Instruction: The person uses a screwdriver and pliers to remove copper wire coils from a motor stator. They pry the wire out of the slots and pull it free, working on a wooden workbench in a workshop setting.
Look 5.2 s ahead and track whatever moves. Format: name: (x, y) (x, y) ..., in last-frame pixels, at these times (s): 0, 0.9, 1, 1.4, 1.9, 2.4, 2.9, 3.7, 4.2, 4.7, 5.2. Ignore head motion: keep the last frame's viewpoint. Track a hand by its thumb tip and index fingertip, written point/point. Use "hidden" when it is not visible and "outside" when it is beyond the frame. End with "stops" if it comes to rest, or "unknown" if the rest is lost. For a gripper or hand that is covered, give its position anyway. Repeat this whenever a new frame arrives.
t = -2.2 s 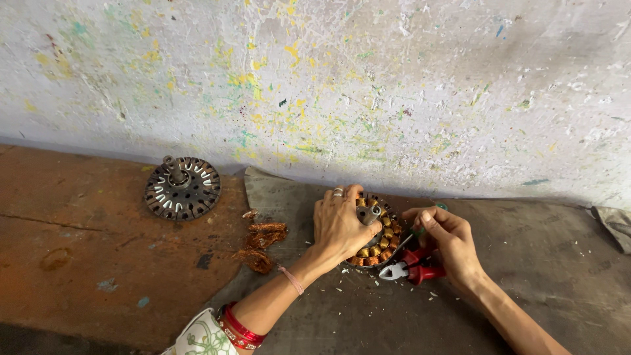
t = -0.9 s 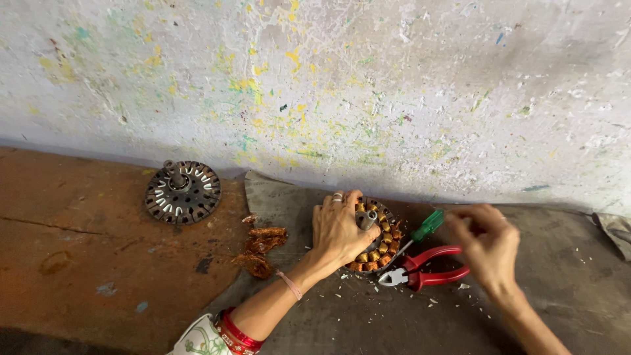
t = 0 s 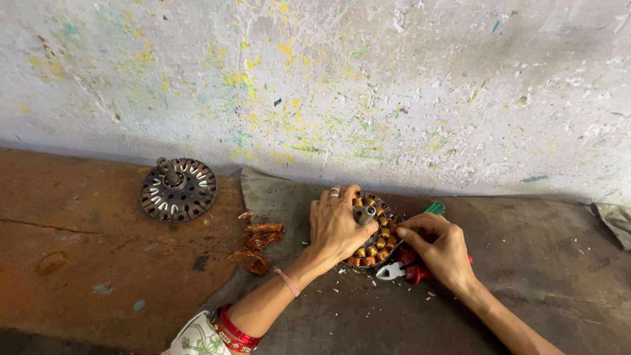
right hand: (402, 233)/(403, 225) (397, 236)/(400, 230) (399, 237)/(399, 230) (403, 238)/(402, 224) (398, 236)/(402, 232) (404, 243)/(401, 234) (411, 245)/(395, 232) (409, 242)/(406, 230) (408, 234)/(406, 228) (401, 244)/(400, 235) (410, 227)/(405, 229)

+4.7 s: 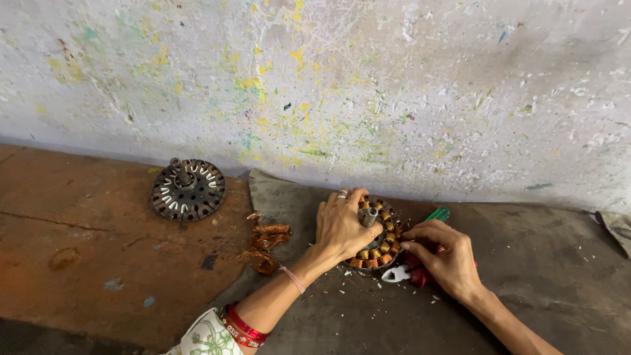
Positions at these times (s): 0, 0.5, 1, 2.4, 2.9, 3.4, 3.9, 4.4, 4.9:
motor stator with copper coils: (374, 235) (373, 235) (373, 235) (372, 235) (374, 232) (373, 231) (373, 231) (362, 211) (367, 210)
red-handled pliers: (412, 272) (412, 272) (412, 272) (412, 272) (412, 272) (415, 266) (413, 262) (436, 233) (436, 226)
left hand: (376, 229)/(362, 195) (376, 230)/(363, 194) (376, 230)/(362, 195) (377, 228)/(366, 195) (378, 225)/(364, 195) (378, 225)/(364, 194) (380, 225)/(361, 191) (364, 207)/(354, 169) (372, 209)/(361, 172)
right hand: (406, 245)/(405, 236) (415, 228)/(409, 230) (411, 226)/(407, 230) (413, 248)/(407, 235) (424, 290)/(407, 238) (433, 281)/(408, 244) (432, 267)/(410, 232) (450, 231)/(443, 211) (448, 240)/(448, 206)

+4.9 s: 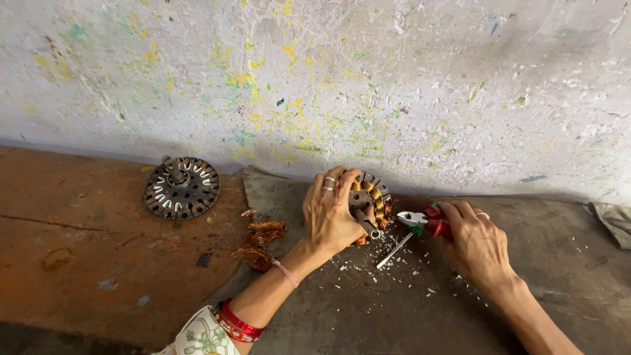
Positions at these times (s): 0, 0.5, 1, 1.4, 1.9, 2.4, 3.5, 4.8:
motor stator with copper coils: (362, 207) (368, 207) (372, 209) (374, 209) (374, 210) (374, 212) (377, 218) (371, 218)
red-handled pliers: (430, 222) (426, 225) (426, 227) (425, 228) (427, 231) (429, 233) (433, 241) (428, 242)
left hand: (366, 206)/(355, 169) (371, 210)/(364, 173) (377, 217)/(372, 178) (377, 220)/(374, 180) (377, 219)/(376, 183) (373, 220)/(378, 185) (374, 225)/(384, 196) (370, 224)/(375, 190)
right hand: (442, 236)/(442, 202) (449, 244)/(440, 209) (446, 244)/(437, 209) (445, 247)/(439, 215) (442, 249)/(438, 218) (449, 245)/(434, 221) (442, 240)/(434, 232) (436, 248)/(427, 225)

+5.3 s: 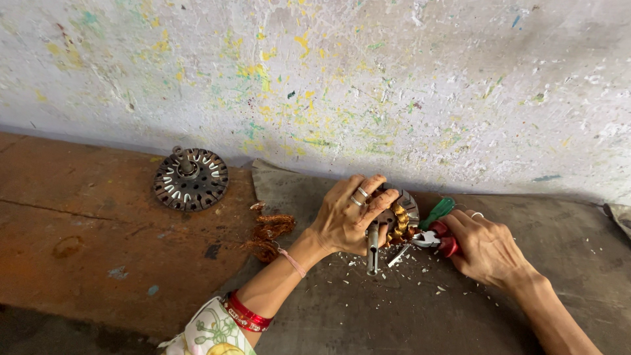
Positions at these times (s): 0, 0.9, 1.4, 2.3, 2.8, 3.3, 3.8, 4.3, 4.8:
red-handled pliers: (442, 241) (442, 242) (448, 249) (425, 252) stops
left hand: (383, 225)/(394, 192) (381, 224)/(393, 194) (383, 222)/(386, 189) (380, 213)/(378, 175) (377, 213)/(380, 176) stops
right hand: (450, 242)/(441, 222) (449, 241)/(446, 230) (456, 245)/(451, 232) (424, 230)/(422, 216) (424, 235)/(417, 215) (424, 235)/(417, 214) (425, 238)/(414, 218) (415, 236)/(414, 218) (431, 226)/(425, 211)

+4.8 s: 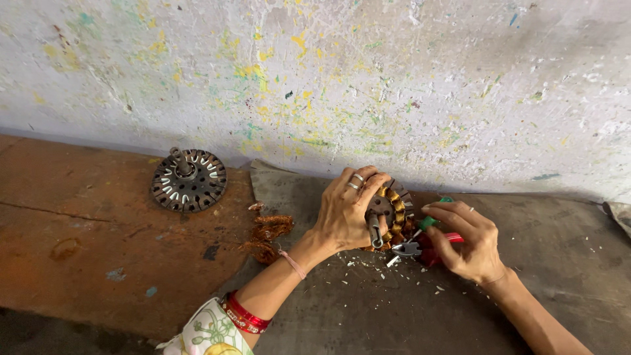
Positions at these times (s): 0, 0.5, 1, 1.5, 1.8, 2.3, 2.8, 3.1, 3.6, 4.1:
green-handled screwdriver: (425, 226) (425, 226) (425, 226) (425, 226) (425, 226) (425, 226) (425, 226) (425, 226) (428, 229) (464, 214)
left hand: (378, 215)/(383, 178) (381, 217)/(384, 178) (383, 213)/(384, 178) (380, 213)/(381, 175) (374, 208)/(371, 171) (374, 206)/(373, 170) (378, 207)/(373, 170) (379, 205)/(376, 170) (377, 211)/(367, 171) (378, 206)/(372, 170)
right hand: (431, 226)/(425, 211) (412, 234)/(422, 212) (414, 223)/(420, 206) (428, 199)/(415, 199) (398, 223)/(406, 196) (416, 204)/(405, 198) (404, 209)/(403, 199) (412, 198)/(410, 195) (420, 209)/(416, 194) (415, 220)/(408, 204)

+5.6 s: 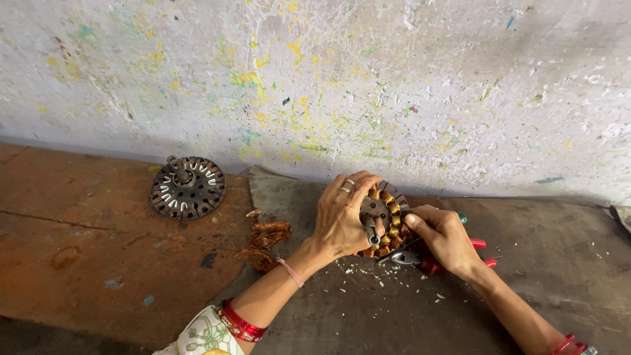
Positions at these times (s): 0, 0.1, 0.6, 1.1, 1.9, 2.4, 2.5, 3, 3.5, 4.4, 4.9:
motor stator with copper coils: (376, 218) (375, 218) (366, 213) (360, 211) (352, 203) (354, 203) (354, 203) (352, 202) (356, 204) (364, 205) (367, 206)
red-handled pliers: (426, 261) (426, 261) (426, 261) (427, 257) (435, 211) (422, 212) (421, 211) (421, 208) (427, 211) (425, 220) (427, 222)
green-handled screwdriver: (461, 219) (461, 219) (461, 219) (424, 236) (417, 233) stops
left hand: (381, 218)/(377, 179) (383, 217)/(376, 179) (371, 213)/(360, 176) (362, 207)/(347, 172) (354, 197)/(342, 159) (353, 200)/(345, 160) (352, 200)/(346, 161) (352, 195)/(336, 160) (359, 202)/(346, 167) (366, 207)/(360, 168) (366, 212)/(363, 173)
right hand: (408, 218)/(406, 219) (414, 215)/(406, 221) (461, 281)/(446, 232) (471, 278)/(434, 228) (459, 221)/(444, 201) (440, 231)/(432, 182) (440, 233)/(432, 182) (438, 231)/(438, 179) (442, 229)/(433, 181) (445, 231)/(435, 200) (446, 232)/(448, 216)

